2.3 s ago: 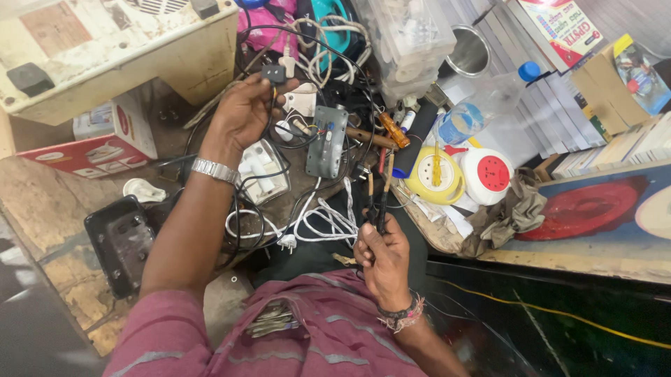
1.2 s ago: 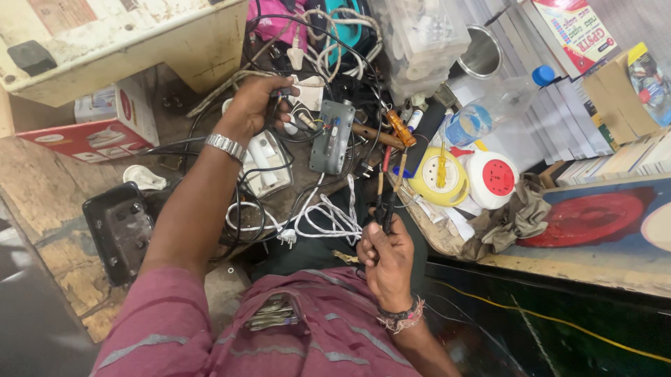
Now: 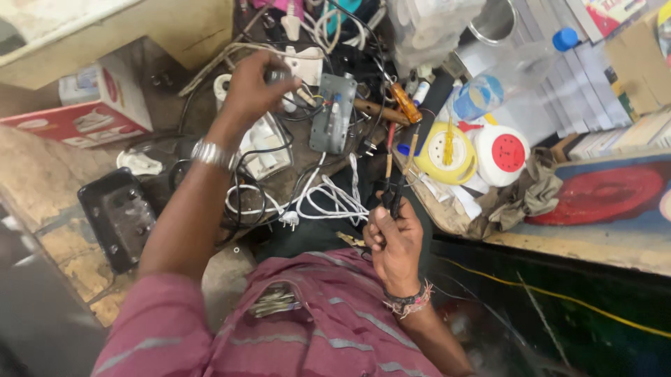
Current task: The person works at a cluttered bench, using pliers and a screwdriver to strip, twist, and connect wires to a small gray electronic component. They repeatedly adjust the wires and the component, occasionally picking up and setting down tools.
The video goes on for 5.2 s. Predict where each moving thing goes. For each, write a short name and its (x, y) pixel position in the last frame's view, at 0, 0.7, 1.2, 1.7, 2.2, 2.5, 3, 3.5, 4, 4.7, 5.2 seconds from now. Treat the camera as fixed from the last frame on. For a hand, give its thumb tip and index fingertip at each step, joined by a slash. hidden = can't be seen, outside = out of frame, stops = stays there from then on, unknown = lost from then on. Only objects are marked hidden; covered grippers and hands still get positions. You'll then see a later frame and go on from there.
black plug with power cord: (277, 75) (268, 101) (268, 101) (268, 101) (268, 101) (268, 101) (247, 81) (226, 61) (205, 40) (223, 35) (196, 54)
black test probe with short taped lead: (386, 186) (352, 160) (347, 156) (222, 106) (268, 102) (348, 110) (380, 108) (377, 102) stops
black test probe with long taped lead: (403, 180) (370, 161) (373, 160) (467, 113) (369, 129) (354, 106) (386, 95) (382, 92) stops
left hand: (299, 81)/(286, 71) (337, 202)/(349, 176) (342, 195)/(353, 174) (218, 123)/(210, 118) (264, 143)/(273, 117) (318, 153)/(338, 122) (286, 99)/(275, 94) (218, 68)/(211, 63) (199, 61)/(191, 46) (223, 61)/(221, 44) (211, 68)/(189, 55)
right hand: (381, 210)/(380, 197) (361, 188)/(359, 175) (358, 192)/(357, 172) (435, 136)/(450, 119) (374, 131)/(370, 115) (331, 157)/(335, 134) (359, 149)/(363, 130) (357, 143)/(361, 125) stops

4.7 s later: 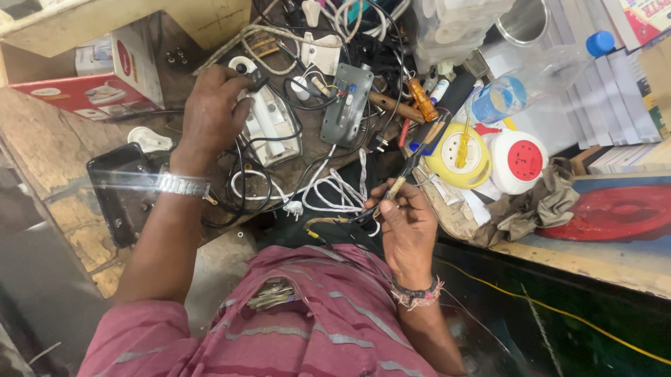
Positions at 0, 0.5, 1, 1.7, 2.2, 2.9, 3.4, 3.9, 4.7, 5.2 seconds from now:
black plug with power cord: (253, 80) (221, 87) (258, 138) (267, 91) (269, 29) (256, 158) (295, 179) (301, 224) stops
black test probe with short taped lead: (410, 163) (413, 157) (407, 162) (413, 169) (408, 167) (403, 177) (421, 186) (370, 180) (295, 216) (313, 219)
black test probe with long taped lead: (418, 152) (421, 148) (418, 157) (421, 159) (418, 153) (411, 165) (430, 173) (383, 176) (448, 178) (385, 148)
left hand: (250, 102)/(249, 87) (235, 99)/(214, 86) (248, 127)/(246, 121) (244, 66)/(256, 57) (253, 62)/(255, 46) (259, 164)/(257, 157) (280, 192)/(280, 187) (355, 227)/(379, 211) (292, 218)/(295, 204) (312, 246)/(314, 231)
right hand: (385, 205)/(391, 184) (385, 198)/(391, 179) (383, 203)/(389, 185) (385, 211)/(391, 190) (379, 209)/(385, 188) (379, 216)/(384, 196) (398, 223)/(403, 203) (367, 223)/(366, 198) (438, 171)/(448, 155) (378, 167)/(382, 150)

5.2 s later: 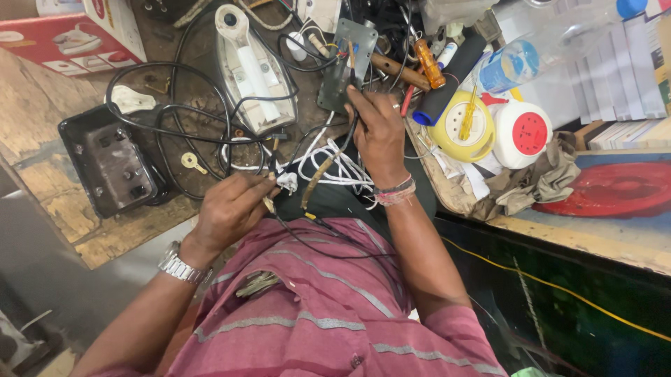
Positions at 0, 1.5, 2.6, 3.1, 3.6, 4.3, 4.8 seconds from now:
black test probe with short taped lead: (273, 164) (271, 171) (274, 194) (271, 190) (274, 188) (287, 177) (293, 178)
black test probe with long taped lead: (353, 84) (332, 98) (343, 110) (325, 101) (331, 99) (338, 98) (344, 99)
left hand: (273, 195)/(274, 178) (266, 203)/(276, 188) (279, 224)/(288, 211) (277, 224)/(284, 210) (281, 222)/(287, 209) (296, 210)/(301, 204) (303, 209)/(305, 203)
right hand: (347, 108)/(349, 86) (328, 121)/(329, 101) (339, 137)/(345, 118) (326, 129)/(320, 108) (331, 124)/(326, 104) (336, 124)/(335, 104) (340, 127)/(341, 107)

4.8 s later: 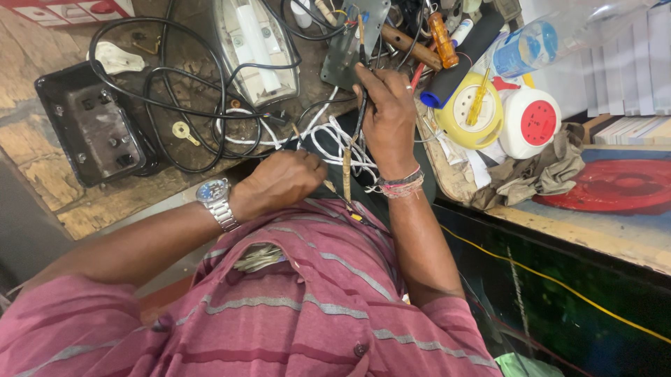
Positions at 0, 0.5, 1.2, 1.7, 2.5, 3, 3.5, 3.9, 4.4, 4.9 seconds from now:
black test probe with short taped lead: (300, 143) (303, 143) (282, 138) (282, 137) (281, 142) (260, 143) (259, 143) (257, 140) (247, 109) (231, 92)
black test probe with long taped lead: (363, 57) (364, 60) (348, 48) (350, 50) (349, 52) (353, 52) (354, 48) (356, 43) (351, 39) (351, 39)
left hand: (309, 177)/(312, 171) (311, 176)/(315, 171) (295, 163)/(296, 163) (295, 163)/(297, 162) (296, 176)/(297, 171) (287, 174)/(285, 173) (284, 172)/(282, 172) (282, 166)/(280, 168) (260, 135)/(261, 130) (245, 119)/(248, 113)
right hand: (356, 88)/(359, 64) (358, 92)/(361, 69) (354, 88)/(340, 56) (349, 86)/(342, 57) (347, 84)/(346, 60) (348, 85)/(347, 60) (352, 83)/(346, 55) (352, 77)/(348, 51) (351, 74)/(343, 44) (349, 73)/(345, 46)

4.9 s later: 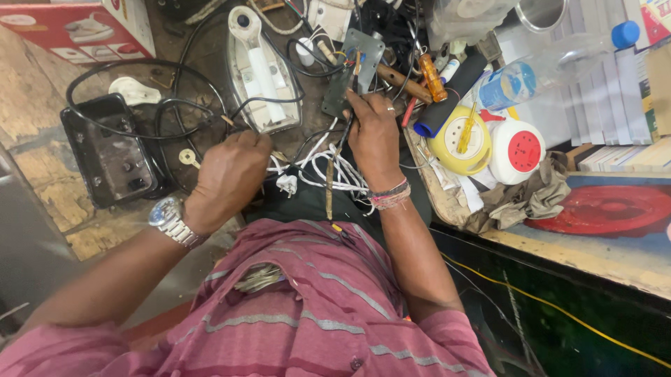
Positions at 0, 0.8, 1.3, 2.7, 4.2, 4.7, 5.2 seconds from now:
black test probe with short taped lead: (244, 131) (259, 141) (254, 137) (260, 148) (259, 155) (274, 164) (276, 149)
left hand: (256, 154)/(259, 150) (278, 167)/(284, 158) (274, 156)/(274, 153) (276, 165)/(272, 164) (279, 175)/(278, 170) (290, 184)/(290, 183) (291, 171)/(297, 164)

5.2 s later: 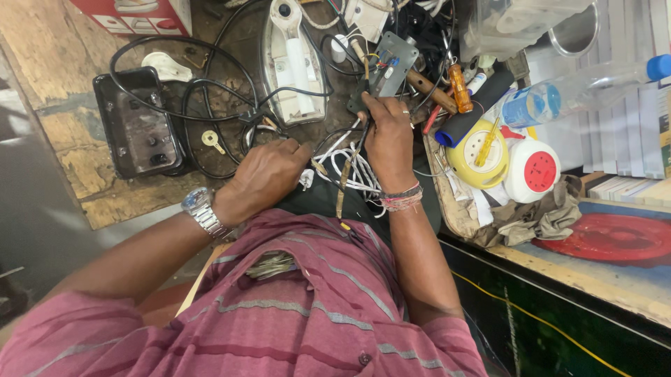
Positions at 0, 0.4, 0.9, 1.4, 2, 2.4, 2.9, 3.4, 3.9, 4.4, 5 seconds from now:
black test probe with short taped lead: (283, 135) (282, 133) (278, 132) (289, 151) (285, 160) (295, 159) (292, 157) (293, 157) (293, 162) (292, 161) (285, 152)
black test probe with long taped lead: (366, 87) (366, 87) (366, 88) (380, 97) (394, 109) (441, 107) (426, 77) (427, 73) (425, 78) (413, 68) (411, 70)
left hand: (296, 160)/(303, 153) (293, 156)/(296, 153) (292, 156)/(295, 153) (301, 176)/(304, 172) (301, 184)/(300, 182) (307, 187)/(312, 182) (306, 186)/(309, 180) (307, 186)/(310, 182) (306, 191)/(311, 186) (306, 191)/(310, 184) (295, 176)/(302, 169)
right hand: (363, 114)/(364, 93) (370, 117)/(365, 94) (367, 117)/(365, 95) (370, 125)/(377, 104) (392, 120)/(399, 104) (445, 111)/(444, 103) (436, 71)/(436, 67) (432, 65)/(433, 64) (430, 72)/(429, 71) (419, 78)/(426, 58) (434, 63)/(422, 58)

